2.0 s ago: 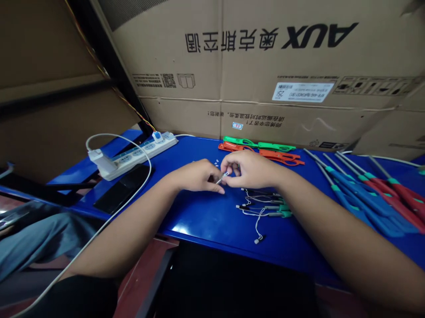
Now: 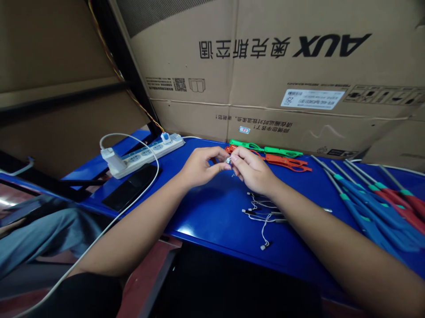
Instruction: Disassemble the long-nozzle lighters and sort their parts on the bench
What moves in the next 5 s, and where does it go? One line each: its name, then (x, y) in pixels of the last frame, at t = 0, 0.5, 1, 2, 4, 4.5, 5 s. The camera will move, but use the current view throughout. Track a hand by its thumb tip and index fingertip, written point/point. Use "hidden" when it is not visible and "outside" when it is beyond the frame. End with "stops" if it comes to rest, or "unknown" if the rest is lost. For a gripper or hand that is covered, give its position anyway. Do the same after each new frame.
clear lighter fuel tank: (226, 162) (211, 168) (200, 181) (204, 170) stops
bunch of lighter nozzles with wires: (271, 213) (271, 213) (271, 213) (290, 216) (328, 188) stops
red long-nozzle lighter: hidden hidden hidden hidden outside (403, 199) (369, 191)
red long-nozzle lighter: hidden hidden hidden hidden outside outside (401, 207)
red long-nozzle lighter: hidden hidden hidden hidden outside (422, 211) (386, 203)
left hand: (234, 168)/(228, 163) (219, 178)/(218, 172) (209, 186)/(210, 174) (265, 174)/(266, 167) outside outside outside/(389, 198)
right hand: (231, 156)/(233, 165) (233, 160)/(236, 163) (235, 165)/(235, 165) (314, 224)/(294, 211) outside unknown

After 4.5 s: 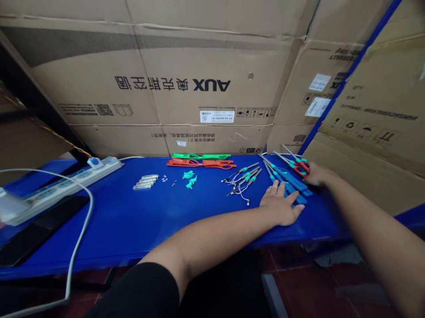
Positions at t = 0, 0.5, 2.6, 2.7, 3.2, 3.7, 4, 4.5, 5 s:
red long-nozzle lighter: (279, 174) (252, 173) (195, 195) stops
red long-nozzle lighter: (284, 177) (255, 178) (188, 205) (188, 205) (188, 205) (193, 211) (188, 208) (193, 206) (208, 213)
red long-nozzle lighter: (288, 178) (261, 178) (204, 207) (204, 207) (211, 219) (218, 229) (210, 238) (192, 226) (192, 226)
thin purple-handled screwdriver: (332, 216) (332, 216) (228, 205) (221, 213) (209, 228) (217, 240) (213, 252) (221, 201) hidden
left hand: (310, 206)/(299, 192) (276, 186)/(260, 175) (179, 296)/(182, 274) (182, 238)/(179, 231) (192, 243)/(190, 220) (187, 230)/(188, 216) (169, 218)/(178, 215) (194, 209)/(190, 189) (192, 214)/(189, 195)

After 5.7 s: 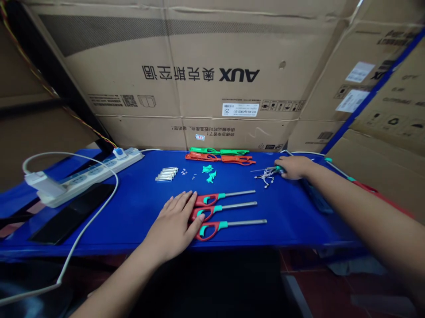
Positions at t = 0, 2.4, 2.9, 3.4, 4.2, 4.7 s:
bunch of lighter nozzles with wires: (276, 171) hidden hidden hidden hidden (267, 167)
red long-nozzle lighter: (211, 199) (230, 194) stops
left hand: (202, 216)/(195, 194) (205, 206)/(215, 196) stops
right hand: (282, 174)/(276, 168) (198, 184)/(198, 185) (199, 186)/(198, 184) (197, 183)/(203, 181) (202, 182)/(196, 176) (203, 181)/(194, 176)

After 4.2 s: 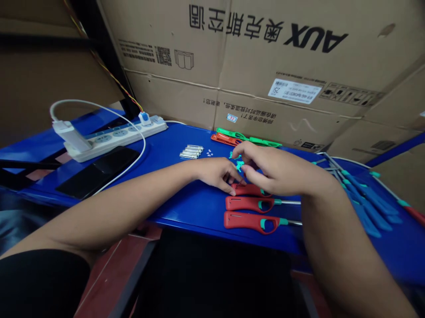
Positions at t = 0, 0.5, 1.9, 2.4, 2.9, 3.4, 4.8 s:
left hand: (235, 196)/(244, 189) (235, 196)/(245, 189) (236, 197)/(240, 190) (236, 196)/(242, 189) (237, 196)/(237, 187) stops
right hand: (244, 169)/(235, 160) (246, 169)/(235, 160) (249, 173)/(236, 165) (249, 171)/(243, 168) (251, 172)/(239, 163) (249, 175)/(238, 171) (248, 178)/(243, 173)

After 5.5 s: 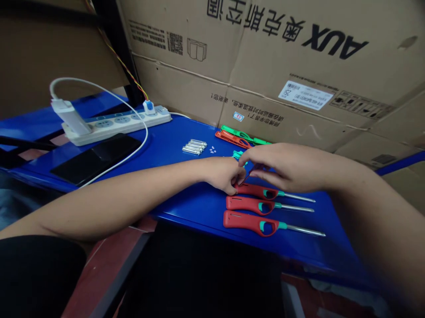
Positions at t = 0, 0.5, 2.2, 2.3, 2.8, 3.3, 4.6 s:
thin purple-handled screwdriver: (258, 168) (256, 169) (254, 175) (254, 176) (253, 177) (266, 173) (271, 181)
left hand: (233, 192)/(239, 187) (233, 192)/(237, 187) (233, 194)/(237, 187) (233, 194)/(237, 188) (232, 194)/(237, 187) (239, 188)/(238, 188) (231, 185)/(234, 178)
right hand: (254, 175)/(243, 173) (252, 173)/(243, 172) (251, 179)/(245, 175) (251, 176)/(251, 173) (260, 183)/(245, 178) (274, 179)/(257, 165) (266, 181)/(259, 168)

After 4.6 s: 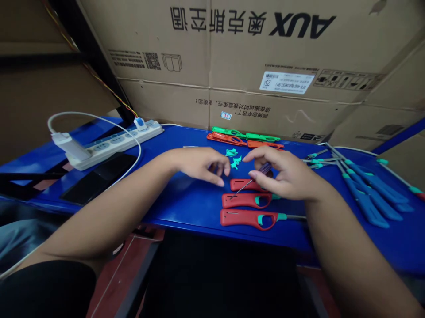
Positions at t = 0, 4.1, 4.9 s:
thin purple-handled screwdriver: (259, 174) (236, 184) (241, 188)
left hand: (223, 184)/(227, 176) (230, 194)/(230, 195) (231, 197)/(231, 199)
right hand: (254, 175)/(246, 163) (234, 191)/(226, 186) (239, 196)/(234, 190)

